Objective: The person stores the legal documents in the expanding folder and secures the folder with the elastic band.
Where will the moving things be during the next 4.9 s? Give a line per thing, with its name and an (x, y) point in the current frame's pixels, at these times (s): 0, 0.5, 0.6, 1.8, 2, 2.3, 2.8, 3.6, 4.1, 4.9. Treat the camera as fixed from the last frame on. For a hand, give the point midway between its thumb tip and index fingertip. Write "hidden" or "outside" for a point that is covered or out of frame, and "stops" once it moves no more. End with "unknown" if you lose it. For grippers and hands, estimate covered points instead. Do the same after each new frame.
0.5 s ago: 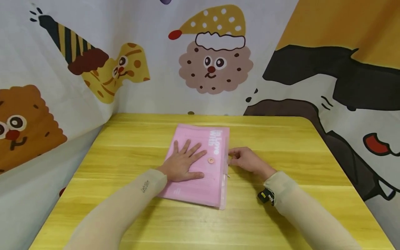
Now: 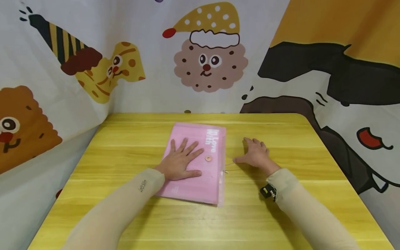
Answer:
thin elastic band: (226, 172) hidden hidden (233, 167) (227, 159) (220, 160) (216, 159) hidden hidden (215, 158)
right hand: (240, 148) (237, 148) (236, 149) (232, 157) (228, 156) (219, 157) (213, 159) (208, 159) (208, 158) (224, 145)

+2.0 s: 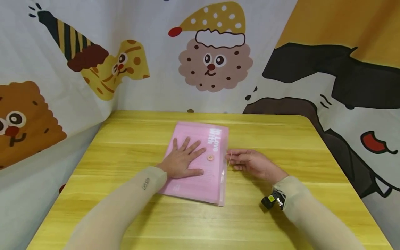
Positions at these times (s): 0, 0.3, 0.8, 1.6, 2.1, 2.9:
thin elastic band: (229, 159) (222, 160) (219, 159) hidden hidden (217, 158)
right hand: (230, 156) (222, 157) (215, 158) (210, 158) (211, 158) (226, 144)

